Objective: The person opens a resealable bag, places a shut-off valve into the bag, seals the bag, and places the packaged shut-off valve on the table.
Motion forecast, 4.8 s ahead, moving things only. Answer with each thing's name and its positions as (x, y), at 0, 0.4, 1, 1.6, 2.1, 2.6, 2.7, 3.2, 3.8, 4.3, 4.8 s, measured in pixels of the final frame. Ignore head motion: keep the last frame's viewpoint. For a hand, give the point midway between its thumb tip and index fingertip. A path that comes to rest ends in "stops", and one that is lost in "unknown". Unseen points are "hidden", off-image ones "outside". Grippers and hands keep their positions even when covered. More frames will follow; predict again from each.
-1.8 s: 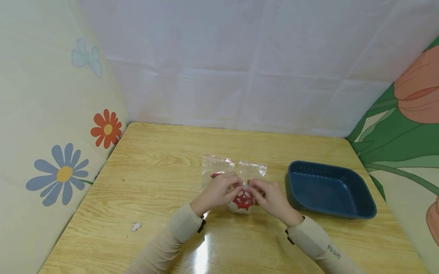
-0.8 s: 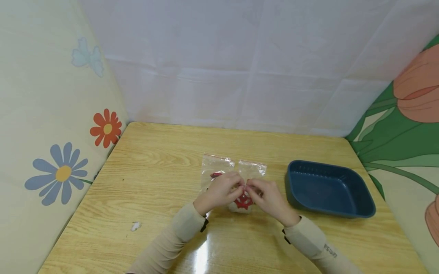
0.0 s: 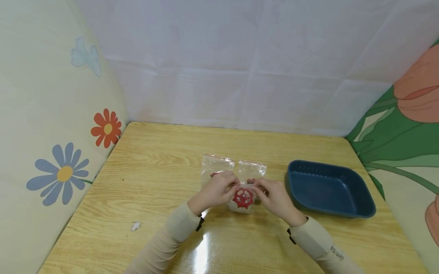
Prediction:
clear resealable bag containing a white shut-off valve with red handwheel: (242, 199) (242, 198) (243, 198) (242, 197) (242, 194) (240, 196) (238, 196) (223, 194) (198, 183) (184, 180) (178, 179)
left hand: (241, 188) (235, 188) (235, 187) (235, 186) (236, 192) (238, 191) (237, 191) (222, 185) (196, 173) (182, 169) (175, 166)
right hand: (254, 190) (256, 191) (260, 192) (262, 193) (251, 192) (246, 193) (244, 194) (228, 188) (203, 177) (189, 175) (181, 172)

